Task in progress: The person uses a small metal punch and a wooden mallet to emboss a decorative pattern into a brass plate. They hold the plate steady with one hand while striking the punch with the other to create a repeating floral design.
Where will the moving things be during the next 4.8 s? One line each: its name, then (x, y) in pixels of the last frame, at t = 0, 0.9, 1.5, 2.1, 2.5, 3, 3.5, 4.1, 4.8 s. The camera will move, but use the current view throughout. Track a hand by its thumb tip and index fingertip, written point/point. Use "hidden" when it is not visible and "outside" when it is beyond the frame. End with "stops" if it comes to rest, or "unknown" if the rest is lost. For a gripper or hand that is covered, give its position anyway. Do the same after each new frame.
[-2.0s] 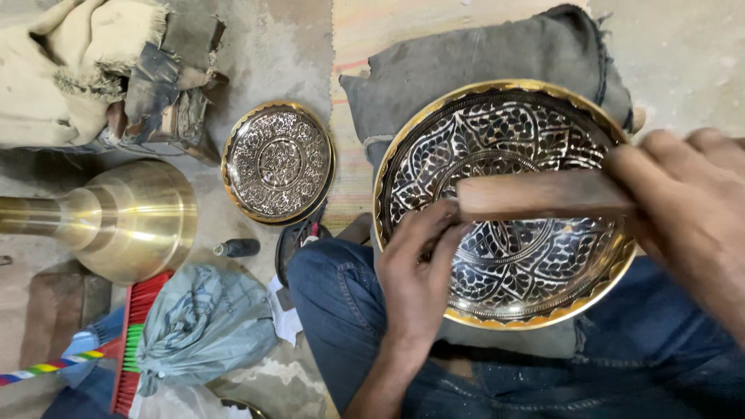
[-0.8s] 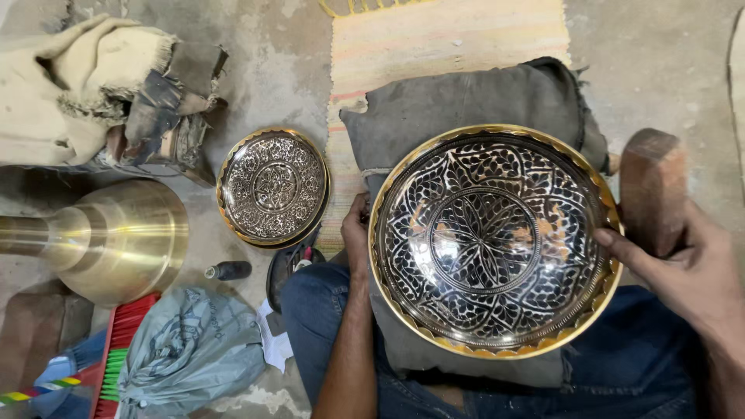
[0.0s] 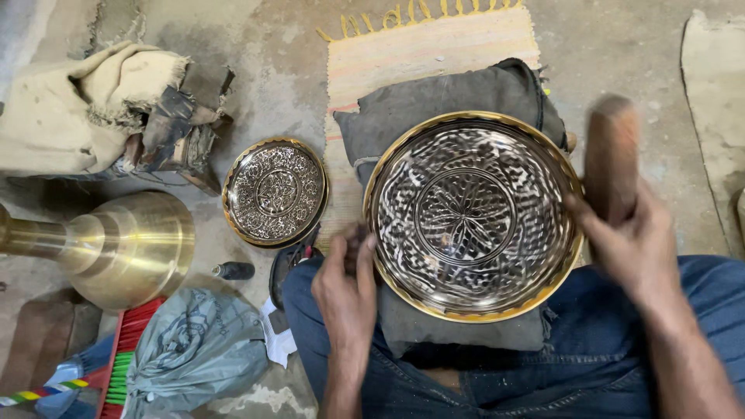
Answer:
wooden block mallet: (611, 163) (591, 197) (577, 221) (602, 206) (592, 211) (577, 224) (602, 211) (605, 220) (584, 230)
small metal punch: (359, 237) (489, 198) (494, 203) (496, 202) (501, 204) stops
left hand: (369, 238)/(356, 225) (495, 216)/(492, 186) (492, 223)/(493, 190) (492, 223)/(495, 191) (499, 223)/(501, 193) (500, 228)/(504, 199) stops
right hand: (574, 206)/(594, 187) (602, 247)/(626, 189) (605, 265)/(611, 220) (605, 252)/(624, 214) (607, 257)/(620, 211) (617, 263)/(621, 218) (618, 250)/(638, 215) (625, 265)/(634, 218) (635, 268)/(627, 224)

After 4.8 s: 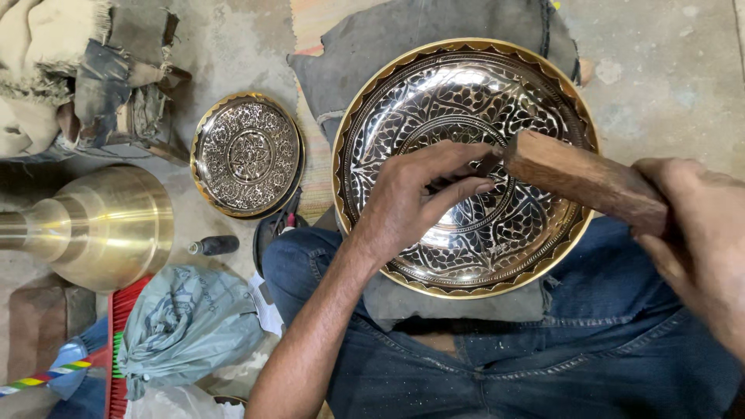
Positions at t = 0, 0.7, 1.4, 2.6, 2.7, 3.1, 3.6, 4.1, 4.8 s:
wooden block mallet: (589, 182) (602, 172) (587, 178) (599, 171) (594, 169) (680, 184) (685, 156) (663, 141) (583, 193)
small metal punch: (489, 163) (490, 164) (489, 168) (489, 168) (488, 169) (259, 180) (300, 161) (490, 189) (483, 186)
left hand: (486, 190)/(491, 152) (483, 190)/(490, 155) (487, 195)/(492, 158) (483, 195)/(488, 161) (487, 193)/(490, 157) (263, 155)/(244, 150) (314, 154)/(299, 146) (490, 215)/(491, 177) (483, 209)/(486, 174)
right hand: (648, 225)/(643, 172) (628, 223)/(643, 173) (625, 226)/(634, 169) (631, 211)/(635, 155) (630, 200)/(637, 147) (685, 138)/(696, 128) (652, 146)/(651, 162) (619, 186)/(672, 154) (615, 245)/(626, 183)

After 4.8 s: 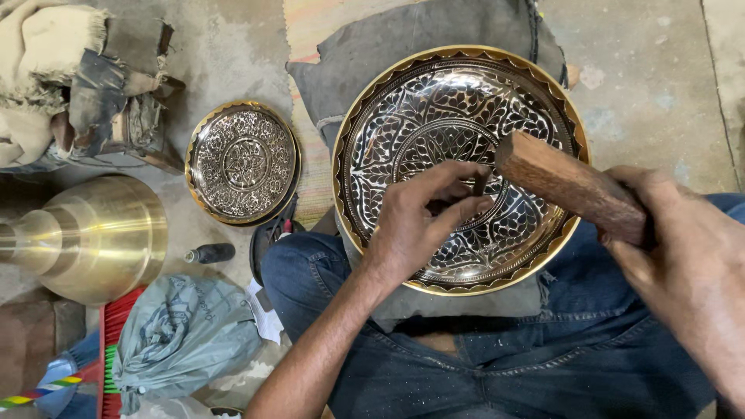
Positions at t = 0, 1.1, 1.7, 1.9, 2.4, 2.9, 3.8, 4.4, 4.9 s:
wooden block mallet: (574, 187) (645, 135) (693, 128) (685, 128) (697, 194) (582, 205) (583, 185) (673, 130) (608, 166)
right hand: (605, 235)/(613, 176) (632, 215)/(642, 172) (623, 202)/(629, 162) (640, 197)/(652, 189) (668, 182)/(660, 196) (628, 234)/(640, 204) (619, 231)/(624, 174) (614, 195)/(636, 170) (614, 208)/(626, 164)

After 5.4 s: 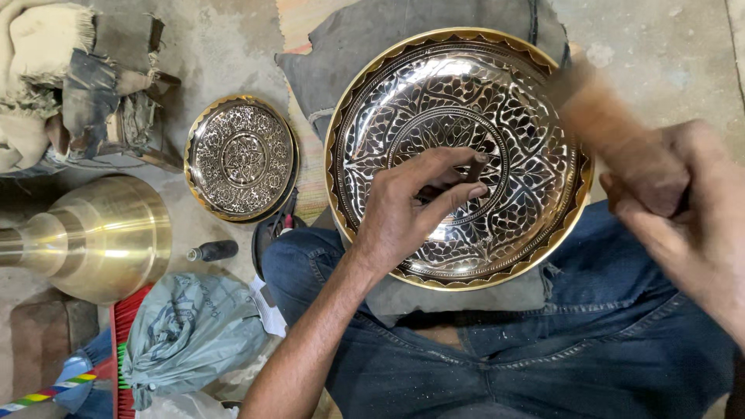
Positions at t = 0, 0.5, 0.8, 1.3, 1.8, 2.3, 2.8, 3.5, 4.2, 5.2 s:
wooden block mallet: (619, 137) (587, 166) (577, 174) (597, 167) (574, 194) (598, 192) (568, 210) (716, 117) (667, 121) (650, 116)
small metal punch: (476, 169) (476, 170) (478, 171) (479, 172) (481, 176) (484, 180) (485, 180) (413, 116) (430, 117) (436, 145)
left hand: (476, 193)/(476, 157) (472, 194)/(475, 160) (471, 196)/(476, 163) (475, 196)/(480, 160) (475, 199)/(482, 160) (476, 201)/(485, 164) (478, 202)/(493, 162) (424, 140)/(414, 99) (441, 135)/(430, 99) (448, 162)/(432, 126)
right hand: (624, 202)/(632, 157) (607, 213)/(624, 163) (608, 219)/(620, 167) (605, 221)/(627, 174) (610, 232)/(628, 186) (597, 242)/(622, 198) (594, 247)/(604, 206) (634, 157)/(651, 151) (607, 173)/(623, 155) (599, 159)/(617, 138)

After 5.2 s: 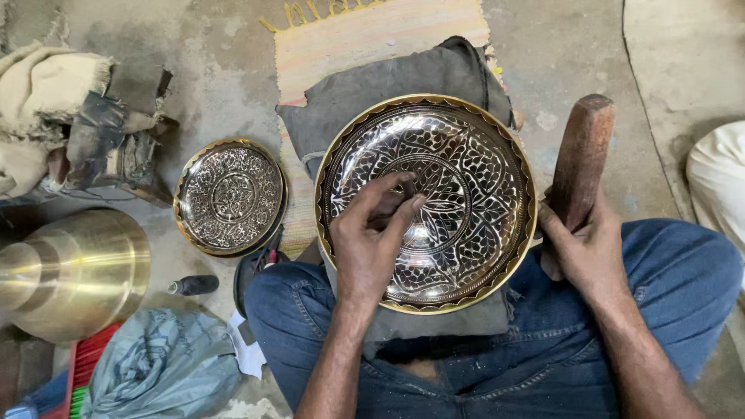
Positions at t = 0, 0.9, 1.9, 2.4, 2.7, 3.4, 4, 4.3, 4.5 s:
wooden block mallet: (577, 175) (539, 246) (509, 213) (509, 208) (513, 207) (513, 203) (517, 219) (537, 209) (538, 206)
small metal punch: (410, 190) (413, 203) (434, 203) (435, 202) stops
left hand: (420, 204)/(406, 175) (419, 222)/(411, 192) (435, 220)/(433, 188) (437, 217)/(436, 185) (436, 221)/(435, 189) stops
right hand: (543, 207)/(556, 191) (549, 302)/(560, 241) (546, 251)/(550, 200) (551, 249)/(553, 203) (550, 248)/(553, 199) (547, 251)/(551, 202) (558, 268)/(564, 219) stops

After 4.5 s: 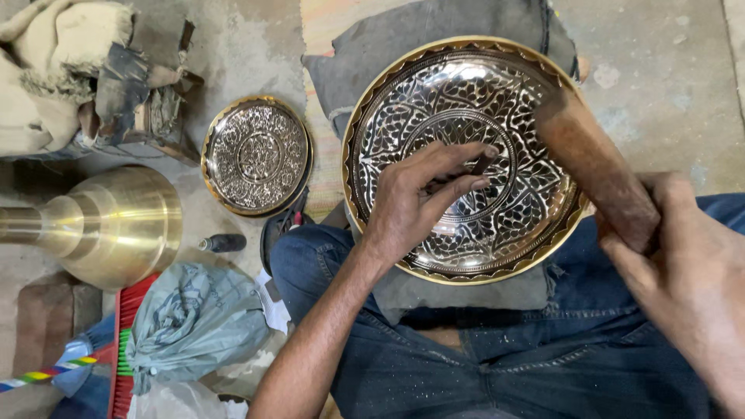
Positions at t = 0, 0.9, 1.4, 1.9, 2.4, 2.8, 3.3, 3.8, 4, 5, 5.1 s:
wooden block mallet: (598, 170) (587, 184) (570, 180) (598, 155) (597, 155) (599, 156) (584, 170) (566, 182) (630, 145) (590, 161) (587, 161)
small metal punch: (483, 163) (471, 156) (476, 158) (475, 157) (476, 156) (478, 156) (479, 157) (479, 159) (459, 139) (483, 145) (486, 147)
left hand: (479, 185)/(486, 147) (469, 177)/(471, 137) (471, 180)/(473, 144) (470, 180)/(474, 143) (472, 180)/(473, 141) (472, 179)/(475, 144) (475, 180)/(479, 144) (478, 179)/(484, 144) (456, 162)/(456, 127) (484, 169)/(486, 131) (484, 174)/(485, 132)
right hand: (611, 240)/(630, 191) (612, 238)/(629, 188) (611, 234)/(617, 180) (613, 216)/(628, 164) (604, 223)/(632, 174) (606, 228)/(626, 177) (603, 221)/(632, 174) (611, 233)/(623, 183) (598, 213)/(640, 178) (615, 212)/(636, 143) (617, 213)/(631, 146)

